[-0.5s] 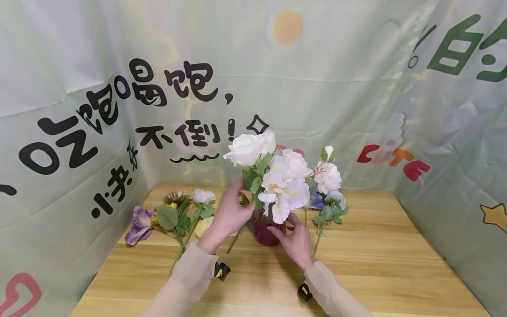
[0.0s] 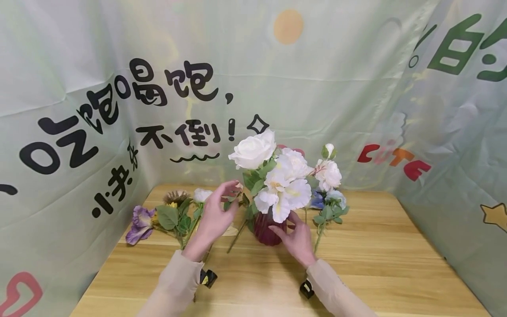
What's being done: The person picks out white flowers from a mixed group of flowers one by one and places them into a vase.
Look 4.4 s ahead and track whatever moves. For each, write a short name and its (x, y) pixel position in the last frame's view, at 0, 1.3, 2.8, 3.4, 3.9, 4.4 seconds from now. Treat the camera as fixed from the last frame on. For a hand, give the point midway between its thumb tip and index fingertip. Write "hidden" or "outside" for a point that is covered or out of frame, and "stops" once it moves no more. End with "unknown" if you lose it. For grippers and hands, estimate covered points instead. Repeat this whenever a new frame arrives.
large white rose: (253, 153) (293, 173) (299, 174) stops
left hand: (242, 193) (194, 228) (204, 226) (199, 227) (193, 226) (192, 229)
right hand: (279, 222) (285, 219) (298, 253) (295, 257) (297, 257) (301, 258)

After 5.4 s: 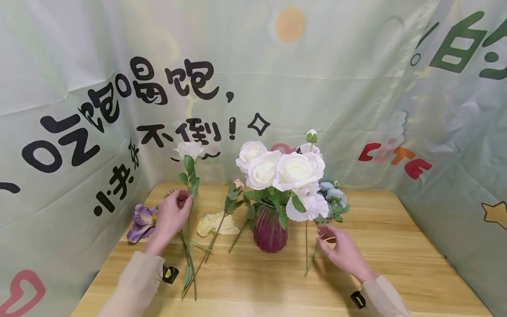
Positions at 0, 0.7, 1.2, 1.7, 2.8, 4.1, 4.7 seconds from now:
white rose with leafy stem: (190, 157) (153, 146) (148, 177) (162, 173) (217, 134) (235, 161) (239, 170)
left hand: (194, 197) (208, 179) (221, 188) (230, 184) (254, 176) (258, 189) (262, 198)
right hand: (322, 236) (312, 238) (301, 241) stops

